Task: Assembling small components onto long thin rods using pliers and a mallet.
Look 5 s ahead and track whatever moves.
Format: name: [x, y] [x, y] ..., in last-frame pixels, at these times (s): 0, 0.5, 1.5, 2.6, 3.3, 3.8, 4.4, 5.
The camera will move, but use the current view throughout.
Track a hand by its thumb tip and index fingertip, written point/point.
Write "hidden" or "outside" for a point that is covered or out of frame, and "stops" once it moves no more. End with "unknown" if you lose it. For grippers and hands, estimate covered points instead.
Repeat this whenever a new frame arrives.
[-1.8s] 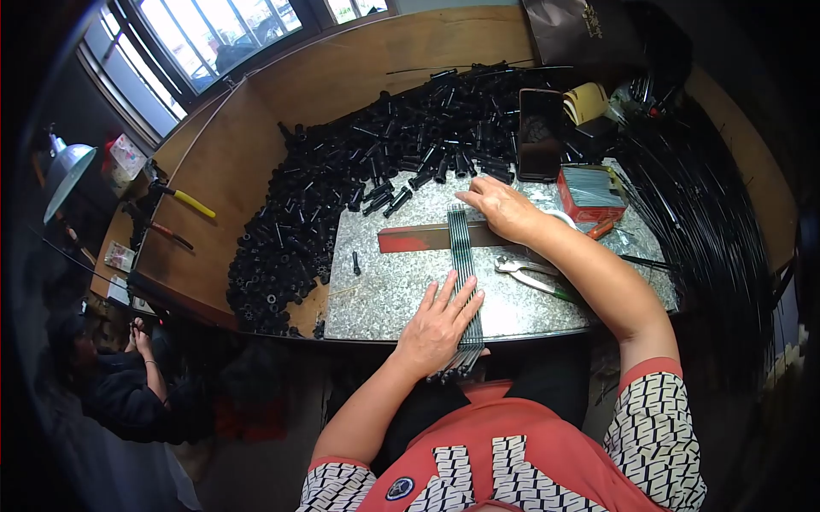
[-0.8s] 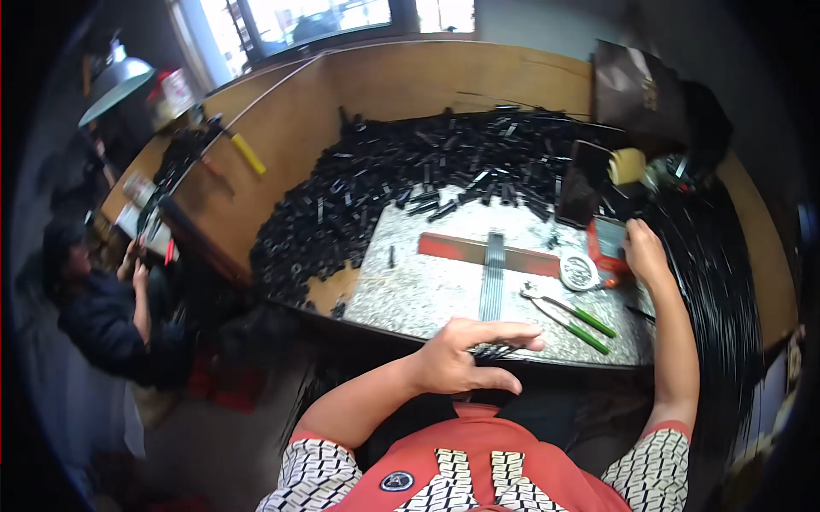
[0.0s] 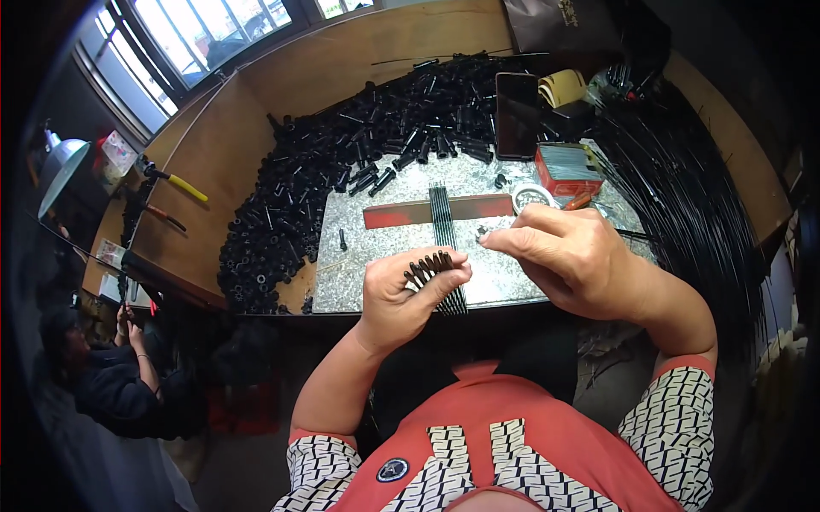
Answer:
thin metal tie wire: [477, 241] [479, 261] [486, 239] [488, 253] [484, 275] hidden hidden hidden
left hand: [462, 274]/[459, 255] [456, 283]/[459, 265] [472, 290]/[476, 261] [477, 296]/[478, 264] [487, 319]/[486, 272] [490, 328]/[485, 279] [483, 313]/[479, 290] [465, 322]/[468, 261]
right hand: [525, 252]/[495, 237] [527, 271]/[498, 255] [525, 269]/[485, 249] [534, 266]/[507, 245] [523, 288]/[495, 265] [520, 298]/[493, 282] [477, 307]/[444, 275] [482, 233]/[481, 220]

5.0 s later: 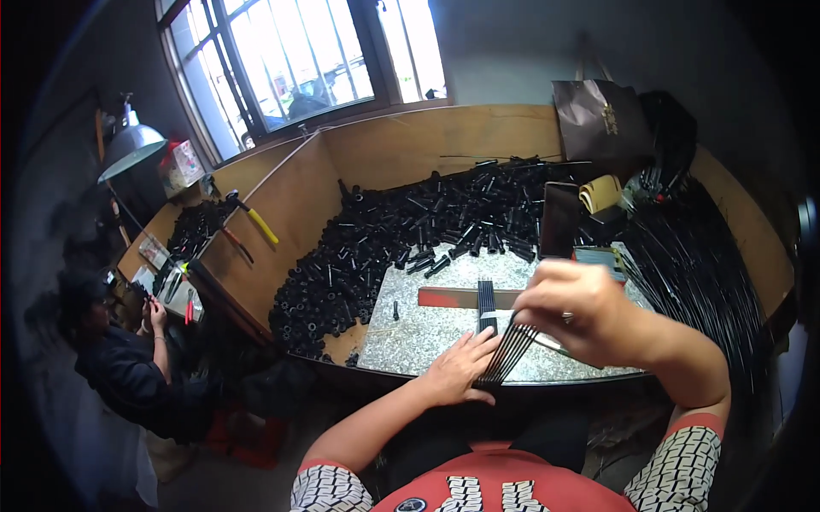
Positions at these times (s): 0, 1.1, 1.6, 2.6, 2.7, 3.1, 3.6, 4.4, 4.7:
bundle of thin black umbrella ribs: [493, 343] [461, 334] [534, 310] [501, 365] [503, 366] [496, 387] stops
left hand: [491, 399]/[503, 348] [435, 306]/[440, 308] [500, 357]/[515, 357] [504, 347]/[501, 300] [506, 359]/[502, 309] [490, 402]/[455, 321] [474, 347]/[478, 336] [376, 276]/[374, 270] [377, 263]/[374, 262]
right hand: [524, 320]/[525, 311] [479, 368]/[468, 363] [577, 278]/[557, 286] [489, 405]/[487, 399] [507, 398]/[484, 397] [488, 366]/[487, 372] [486, 365]/[480, 363] [485, 364]/[484, 376] [486, 363]/[485, 375]

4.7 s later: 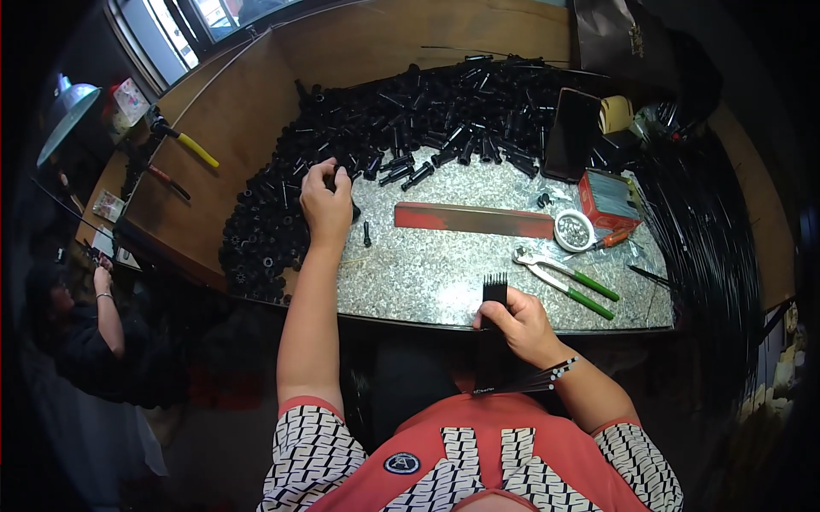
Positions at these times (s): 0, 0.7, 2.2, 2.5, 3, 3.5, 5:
bundle of thin black umbrella ribs: [492, 338] [490, 333] [483, 334] [485, 337] [486, 337] [481, 338] [471, 336]
slim black plastic top notch: [331, 179] [456, 263] [466, 265] [469, 270] [466, 273] [458, 272] [468, 268]
left hand: [341, 172]/[337, 172] [446, 258]/[453, 239] [466, 285]/[471, 264] [466, 287]/[475, 269] [470, 294]/[473, 272] [456, 292]/[466, 274] [453, 281]/[480, 269]
right hand: [483, 305]/[481, 317] [483, 300]/[477, 313] [472, 307]/[473, 306] [474, 308]/[476, 309] [472, 308]/[481, 316] [464, 312]/[479, 319] [493, 207]/[492, 195]

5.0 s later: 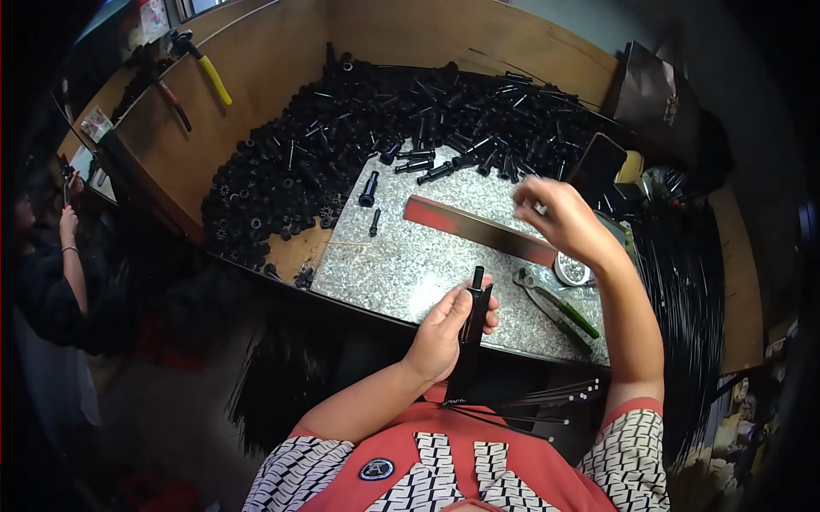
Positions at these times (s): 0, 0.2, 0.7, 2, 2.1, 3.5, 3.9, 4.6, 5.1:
black plastic runner sleeve: [436, 173] [436, 174] [489, 200] [508, 266] [506, 266] [497, 271] [476, 265] [462, 266] [455, 266]
left hand: [462, 291]/[486, 283] [462, 289]/[488, 281] [467, 292]/[491, 283] [485, 299]/[508, 306] [484, 299]/[507, 306] [478, 297]/[501, 294] [462, 295]/[485, 287] [448, 297]/[472, 284] [446, 298]/[471, 283]
right hand: [514, 227]/[516, 215] [454, 168]/[445, 156] [492, 205]/[488, 169] [487, 271]/[510, 237] [485, 271]/[509, 236] [492, 317]/[495, 294] [474, 312]/[496, 288] [465, 314]/[468, 331] [466, 310]/[468, 331]

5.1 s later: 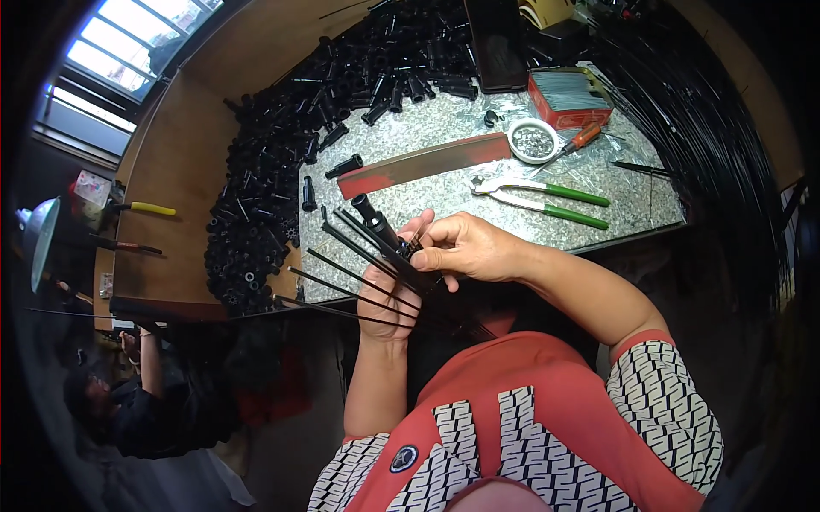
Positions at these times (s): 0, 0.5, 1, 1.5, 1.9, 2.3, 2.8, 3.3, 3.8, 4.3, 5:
bundle of thin black umbrella ribs: [429, 292] [423, 295] [410, 290] [346, 296] [343, 300] [340, 298] [348, 274] [326, 289] [325, 295] [330, 294] [340, 291]
thin metal tie wire: [416, 238] [407, 242] [402, 229] [374, 249] [372, 253] [363, 261] [356, 246] [344, 274] [344, 278] [349, 275] [367, 268]
black plastic runner sleeve: [377, 224] [369, 229] [361, 224] [323, 231] [314, 244] [315, 254] [315, 233] [303, 270] [302, 274] [313, 281] [325, 287]
left hand: [386, 258]/[412, 227] [383, 259]/[403, 220] [366, 255]/[389, 215] [354, 263]/[342, 247] [345, 269]/[332, 251] [341, 280]/[331, 253] [351, 260]/[316, 234] [343, 274]/[318, 259] [351, 280]/[332, 271] [365, 275]/[342, 266] [378, 275]/[367, 278]
right hand: [410, 259]/[433, 274] [405, 264]/[428, 275] [395, 267]/[424, 275] [357, 270]/[389, 267] [361, 288]/[386, 274] [362, 295]/[384, 284] [352, 270]/[378, 261] [355, 288]/[363, 280] [360, 294]/[367, 284] [387, 288]/[388, 265] [552, 212]/[562, 197]

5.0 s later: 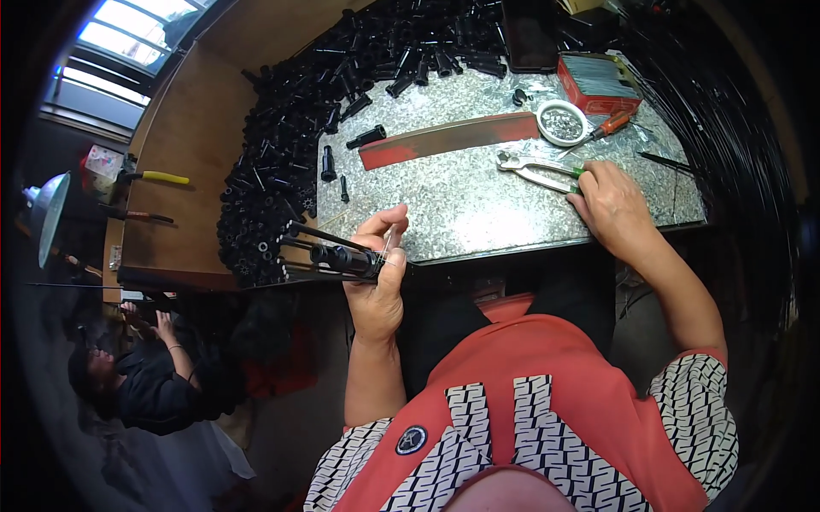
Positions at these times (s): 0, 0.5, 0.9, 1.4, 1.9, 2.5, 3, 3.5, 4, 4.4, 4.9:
bundle of thin black umbrella ribs: [359, 264] [376, 289] [388, 275] [399, 278] [386, 268] [399, 264] [391, 269] [377, 267] [397, 271] [412, 272] [332, 260]
thin metal tie wire: [388, 241] [401, 279] [423, 266] hidden hidden hidden hidden hidden hidden hidden hidden
black plastic runner sleeve: [343, 259] [366, 283] [385, 271] [398, 272] [383, 259] [399, 254] [392, 262] [374, 261] [397, 266] [413, 269] [332, 255]
green-handled pincer pliers: [560, 177] [516, 218] [503, 230] [494, 297] [491, 296] [507, 292] [496, 287] [484, 273] [506, 274] [509, 276] [514, 215]
left hand: [399, 248]/[387, 252] [438, 309]/[395, 248] [449, 298]/[410, 233] [444, 318]/[437, 257] [444, 311]/[430, 260] [457, 302]/[438, 261] [439, 315]/[430, 235] [440, 299]/[413, 231] [444, 320]/[422, 246] [468, 312]/[425, 254] [337, 293]/[377, 254]
right hand: [577, 198]/[589, 184] [549, 216]/[566, 194] [535, 219]/[536, 193] [531, 328]/[533, 310] [527, 313]/[531, 324] [532, 293]/[543, 319] [531, 290]/[541, 323] [519, 292]/[520, 279] [553, 302]/[540, 230] [550, 301]/[537, 235] [561, 275]/[563, 248]

